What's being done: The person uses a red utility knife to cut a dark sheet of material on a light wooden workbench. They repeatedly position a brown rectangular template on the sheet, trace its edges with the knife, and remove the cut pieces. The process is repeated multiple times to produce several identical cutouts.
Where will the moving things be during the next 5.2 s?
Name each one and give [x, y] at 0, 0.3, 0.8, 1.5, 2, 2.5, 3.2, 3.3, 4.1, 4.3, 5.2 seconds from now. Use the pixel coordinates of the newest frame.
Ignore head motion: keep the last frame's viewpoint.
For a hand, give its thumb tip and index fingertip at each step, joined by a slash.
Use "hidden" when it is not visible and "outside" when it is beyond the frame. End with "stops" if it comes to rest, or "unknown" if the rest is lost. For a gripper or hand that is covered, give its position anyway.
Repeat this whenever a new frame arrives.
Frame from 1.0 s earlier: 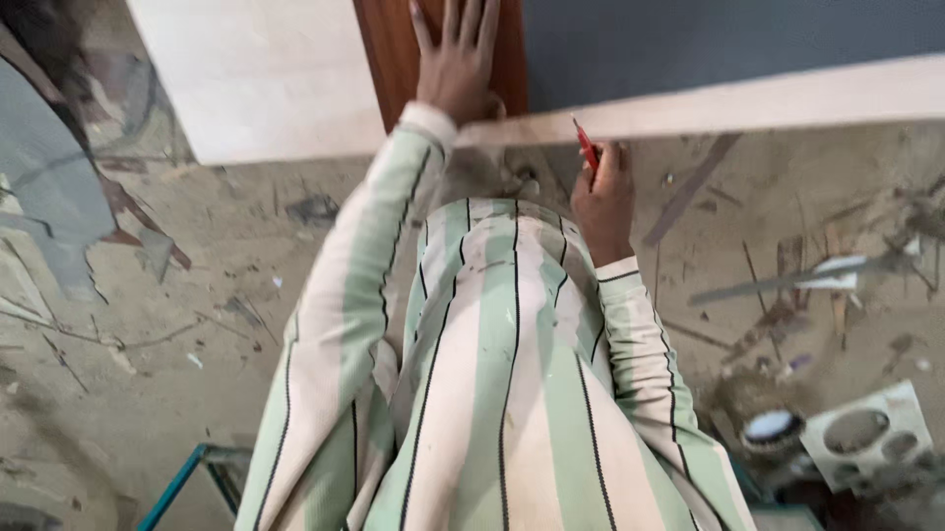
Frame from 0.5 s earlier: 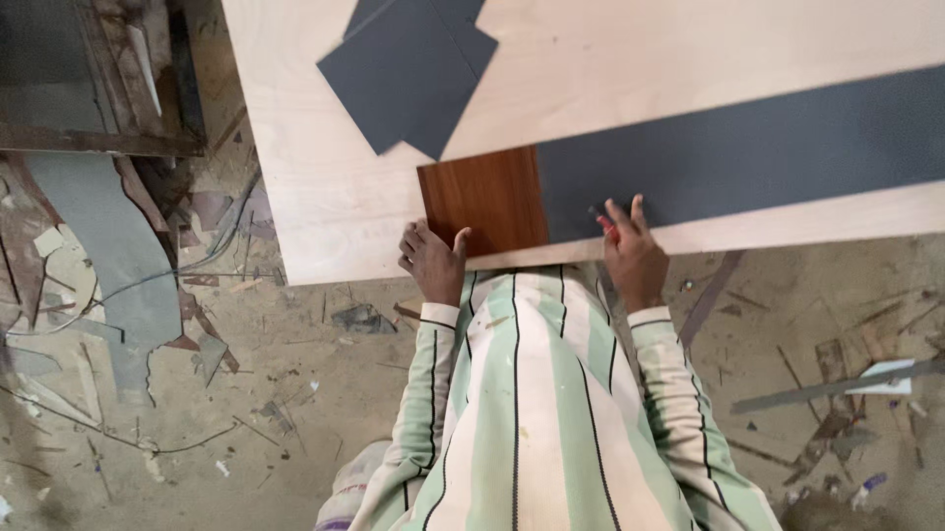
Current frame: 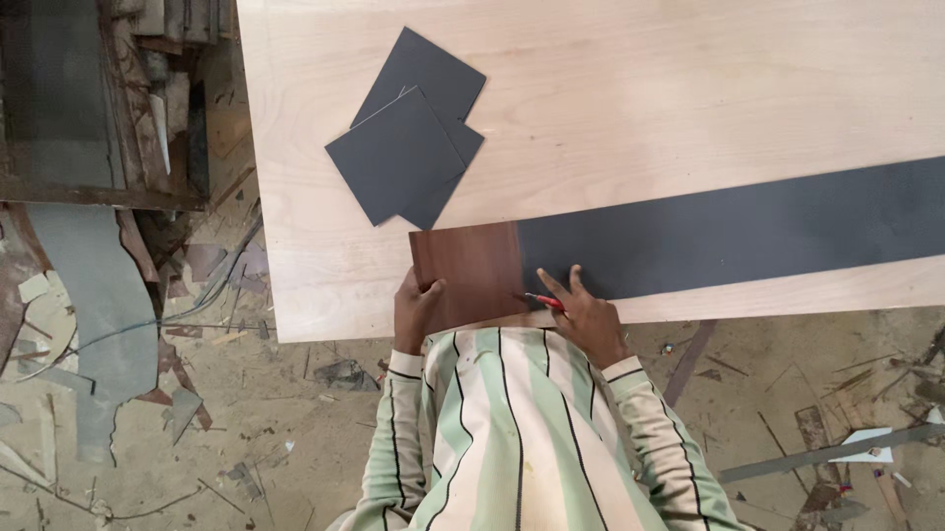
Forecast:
red utility knife: [546, 302] [518, 303] [527, 303] [527, 299] [530, 294] [584, 262] [583, 282] [589, 278] [572, 287] [561, 295] [555, 298]
brown wood-grain template: [470, 274] [481, 274] [485, 278] [494, 280] [504, 281] [398, 271] stops
long dark gray sheet strip: [716, 236] [716, 236] [716, 236] [716, 236] [716, 236] [716, 236] [716, 236] [716, 236] [663, 248] [661, 249] [653, 251]
left hand: [440, 279]/[430, 267] [459, 283]/[449, 272] [462, 287]/[449, 281] [471, 303]/[457, 293] [478, 303]/[467, 300] [356, 306]/[326, 303] [451, 351]/[427, 336] [445, 346]/[428, 331] [452, 326]/[424, 321] [443, 318]/[420, 323] [442, 338]/[444, 335]
right hand: [552, 307]/[542, 269] [528, 313]/[516, 273] [540, 319]/[529, 276] [525, 309]/[531, 285] [528, 302]/[532, 279] [572, 266]/[572, 273] [581, 287]/[583, 277] [585, 282]/[590, 271] [557, 302]/[578, 294] [545, 316]/[565, 305] [540, 320]/[563, 310]

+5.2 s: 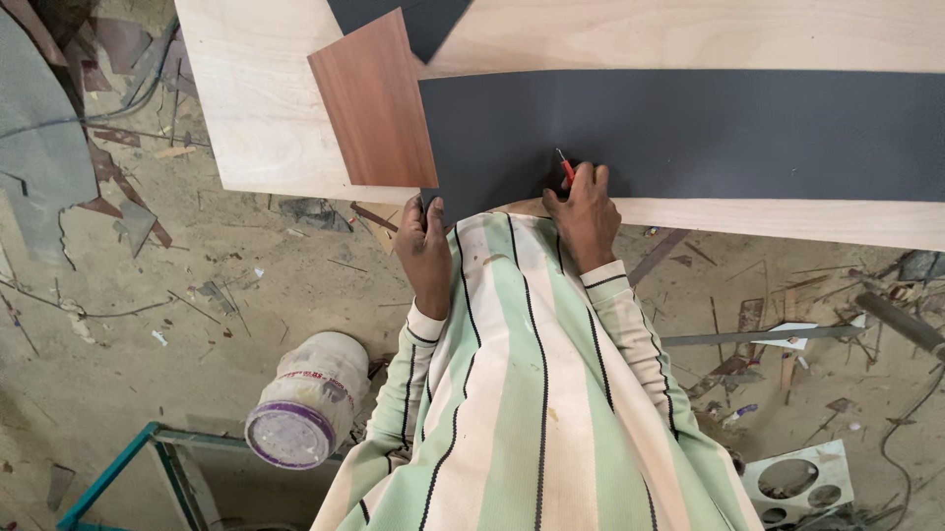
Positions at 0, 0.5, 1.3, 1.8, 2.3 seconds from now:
red utility knife: [567, 170] [586, 159] [591, 133] [584, 132] [595, 105]
right hand: [544, 193]/[572, 184] [557, 177]/[591, 171] [561, 148]/[594, 147] [558, 146]/[590, 141] [564, 121]/[597, 119]

